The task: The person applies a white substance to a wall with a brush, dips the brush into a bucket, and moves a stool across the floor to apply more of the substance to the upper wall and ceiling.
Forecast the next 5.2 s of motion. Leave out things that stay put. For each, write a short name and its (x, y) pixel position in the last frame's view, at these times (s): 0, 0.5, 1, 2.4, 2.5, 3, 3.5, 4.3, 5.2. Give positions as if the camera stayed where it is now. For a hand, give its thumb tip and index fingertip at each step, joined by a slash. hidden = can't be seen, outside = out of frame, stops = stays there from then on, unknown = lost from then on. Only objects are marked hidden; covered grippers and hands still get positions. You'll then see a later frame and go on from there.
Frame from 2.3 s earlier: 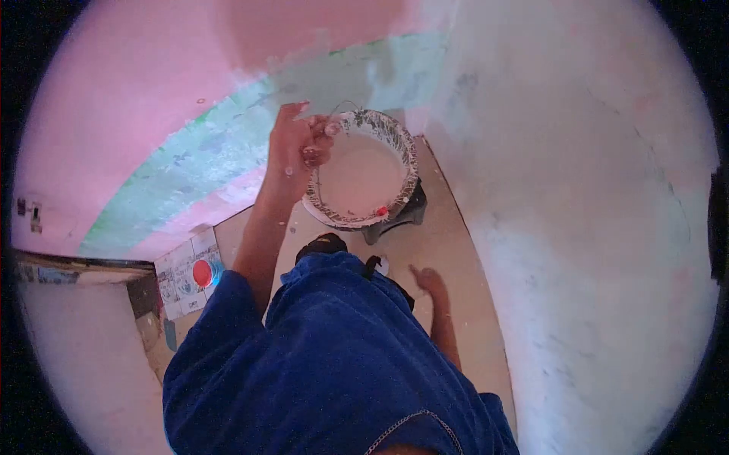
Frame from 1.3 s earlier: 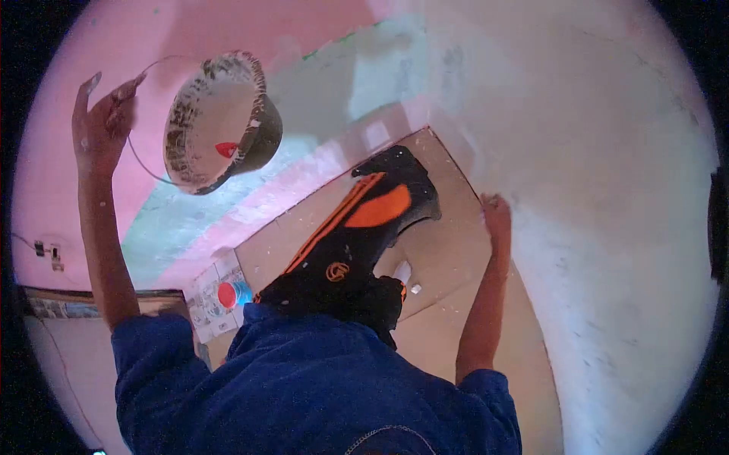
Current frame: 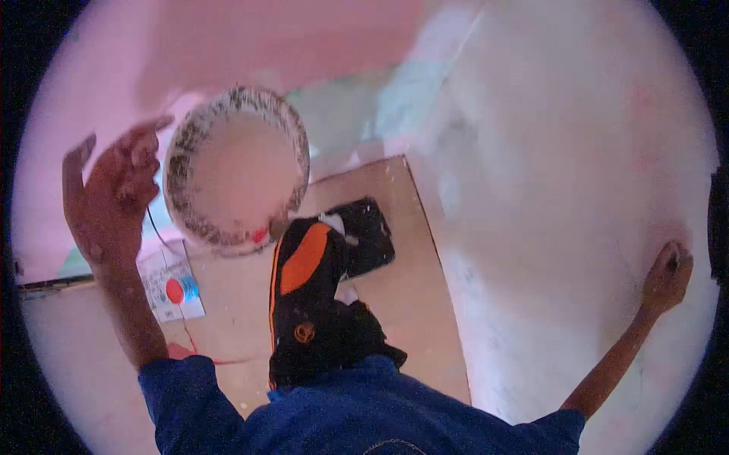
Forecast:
paint bucket with wire handle: (237, 168) (233, 165) (47, 155) hidden hidden hidden hidden hidden hidden
red-handled paintbrush: (270, 229) (270, 229) (270, 229) (96, 291) (85, 307) hidden hidden (150, 151) (249, 56)
left hand: (94, 129)/(156, 118) (49, 155)/(120, 124) unknown
right hand: (674, 244)/(679, 242) (656, 327)/(669, 329) unknown

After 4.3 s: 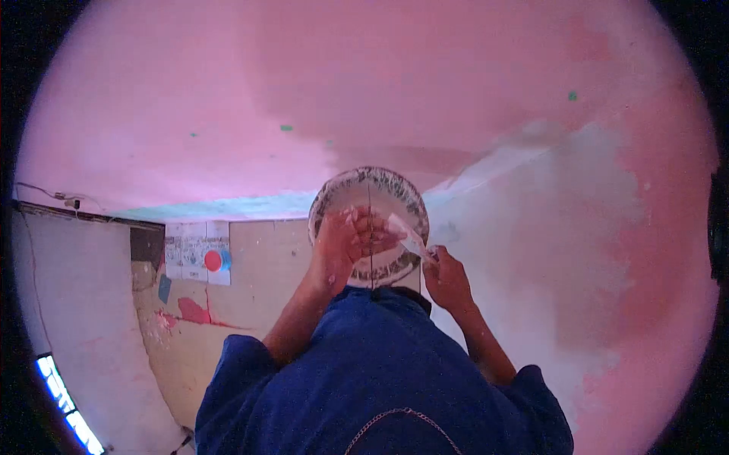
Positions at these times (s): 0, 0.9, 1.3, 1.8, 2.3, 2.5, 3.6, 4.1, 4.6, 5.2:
paint bucket with wire handle: (368, 225) (371, 249) (379, 227) (381, 233) (373, 237) (361, 239) (309, 324) (286, 291) (251, 350) (264, 346)
red-handled paintbrush: (415, 243) (442, 186) (456, 168) (458, 166) (466, 147) (499, 142) (345, 187) (391, 169) (414, 175) (443, 183)
left hand: (334, 209)/(377, 211) (323, 205)/(355, 215) (338, 193)/(370, 203) (335, 195)/(366, 204) (337, 203)/(365, 211) (335, 209)/(360, 213) (244, 243)/(285, 231) (273, 195)/(299, 199) (186, 251)/(236, 262) (246, 234)/(307, 240)
right hand: (427, 265)/(434, 252) (447, 196)/(443, 200) (466, 166)/(462, 178) (473, 167)/(463, 181) (475, 152)/(471, 163) (509, 160)/(505, 159) (343, 279)/(335, 271) (390, 228)/(386, 223) (333, 287)/(309, 262) (459, 251)/(463, 228)

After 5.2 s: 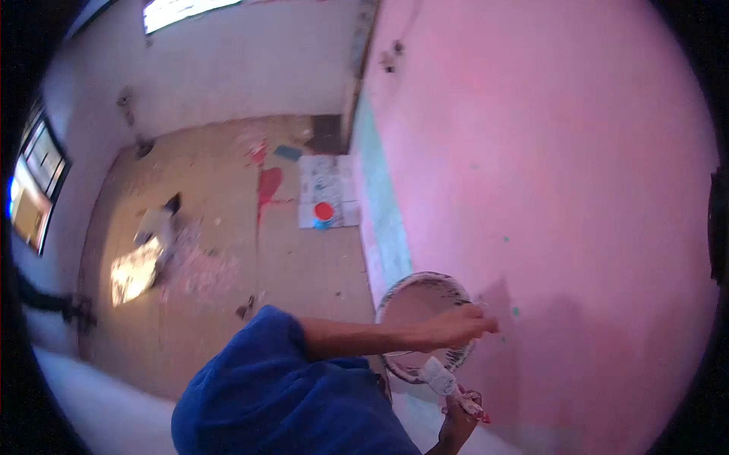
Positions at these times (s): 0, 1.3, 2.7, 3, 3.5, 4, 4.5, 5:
paint bucket with wire handle: (427, 325) (484, 341) (483, 352) (486, 354) (488, 352) (483, 356) (489, 351) (489, 351)
red-handled paintbrush: (453, 390) (484, 385) (487, 396) (545, 416) (540, 407) (508, 416) (531, 415) (559, 416)
left hand: (493, 328)/(481, 340) (506, 296)/(501, 313) (507, 318)/(506, 326) stops
right hand: (454, 396)/(464, 394) (485, 386)/(484, 389) (489, 407)/(488, 406) (542, 421)/(547, 424) (539, 404)/(541, 403) (498, 417)/(501, 416) (530, 409)/(532, 411) (555, 417)/(553, 423)

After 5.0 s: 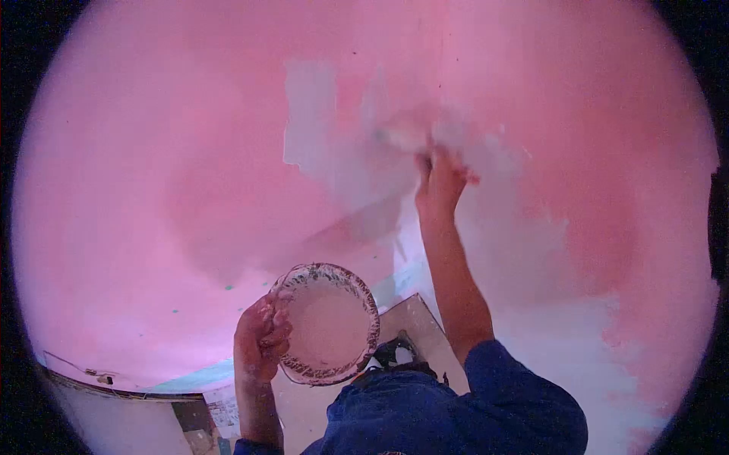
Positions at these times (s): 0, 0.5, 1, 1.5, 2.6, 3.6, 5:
paint bucket with wire handle: (323, 324) (317, 323) (289, 331) (270, 378) (268, 339) (253, 360) (271, 369)
red-handled paintbrush: (428, 146) (434, 137) (435, 157) (410, 243) (348, 329) (368, 326) outside
left hand: (262, 307)/(277, 296) (261, 306)/(274, 296) (265, 310)/(277, 301) (270, 335)/(285, 339) (281, 332)/(289, 332) (243, 328)/(260, 327) (236, 335)/(253, 328)
right hand: (430, 153)/(439, 153) (445, 141)/(449, 135) (446, 173)/(459, 157) (407, 242)/(409, 230) (347, 334)/(349, 329) (381, 312)/(380, 315) (270, 47)/(254, 36)

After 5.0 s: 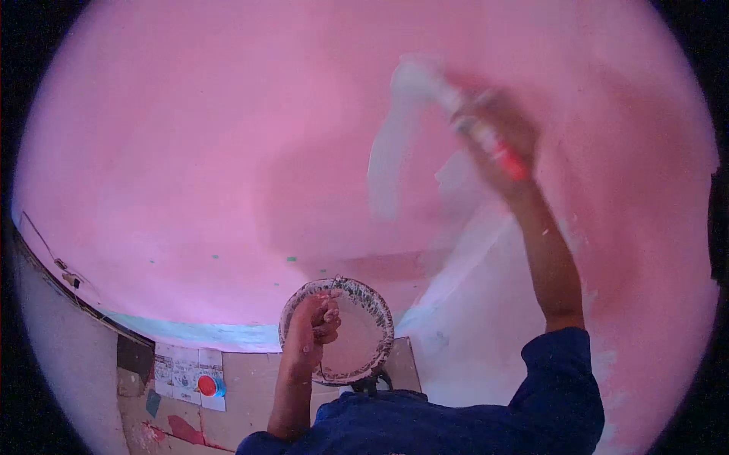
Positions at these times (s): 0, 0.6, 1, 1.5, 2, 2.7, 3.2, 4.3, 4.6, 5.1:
paint bucket with wire handle: (337, 331) (328, 335) (325, 340) (333, 350) (343, 307) (402, 325) (310, 338) (404, 345) (393, 346) (404, 344)
red-handled paintbrush: (458, 110) outside outside outside outside hidden hidden (396, 352) (437, 320) (474, 318)
left hand: (320, 298)/(333, 297) (317, 300)/(332, 299) (322, 303)/(333, 305) (340, 303)/(344, 315) (369, 292)/(374, 296) (384, 297)/(399, 311) (369, 308)/(380, 323) (402, 318)/(401, 313) (392, 317)/(390, 311) (388, 319)/(394, 315)
right hand: (452, 141)/(449, 131) outside outside outside outside unknown

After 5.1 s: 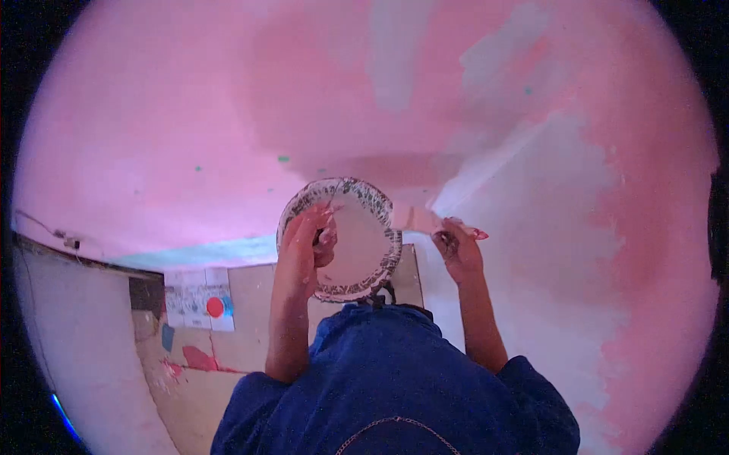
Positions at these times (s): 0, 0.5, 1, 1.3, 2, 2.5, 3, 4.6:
paint bucket with wire handle: (339, 239) (347, 236) (368, 229) (375, 226) (365, 218) (364, 221) (365, 220) (367, 210)
red-handled paintbrush: (439, 224) (478, 94) (465, 146) (459, 159) (441, 163) (441, 177) (427, 183) (433, 187)
left hand: (320, 210)/(331, 208) (315, 203)/(331, 203) (328, 198)/(344, 197) (332, 196)/(346, 196) (320, 196)/(334, 199) (329, 194)/(345, 197) (325, 196)/(339, 196) (325, 188)/(333, 191)
right hand: (450, 222)/(450, 221) (474, 101)/(475, 96) (463, 161)/(461, 154) (457, 154)/(458, 148) (433, 160)/(438, 156) (436, 168)/(441, 167) (423, 175)/(423, 173) (430, 192)/(431, 187)

